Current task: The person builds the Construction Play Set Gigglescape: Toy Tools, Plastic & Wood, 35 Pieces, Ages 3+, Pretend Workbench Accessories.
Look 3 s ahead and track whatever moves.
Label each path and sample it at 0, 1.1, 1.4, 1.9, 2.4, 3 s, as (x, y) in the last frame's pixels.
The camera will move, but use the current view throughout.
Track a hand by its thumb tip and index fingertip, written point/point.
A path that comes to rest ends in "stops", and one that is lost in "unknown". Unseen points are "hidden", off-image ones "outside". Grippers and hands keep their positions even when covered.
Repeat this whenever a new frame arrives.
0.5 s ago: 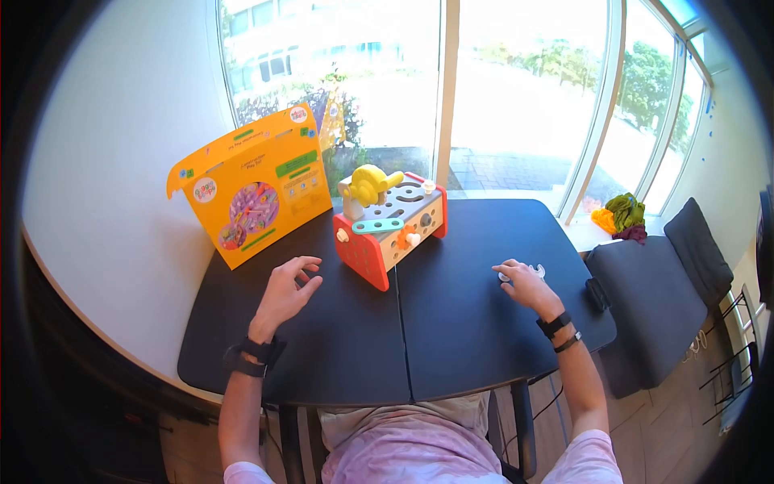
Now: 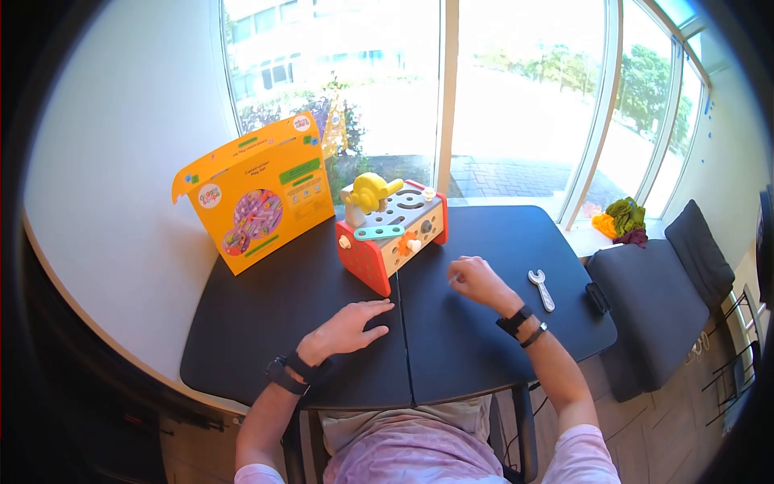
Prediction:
gray toy wrench: (542, 290) (542, 290) (537, 291) (528, 292) (435, 267) (423, 256)
small round wooden nut: (453, 280) (406, 279) stops
right hand: (454, 282)/(453, 279) (424, 264)/(436, 266) (500, 262)/(500, 256) (525, 274)/(520, 271) (454, 271)/(456, 266) (438, 262)/(434, 259)

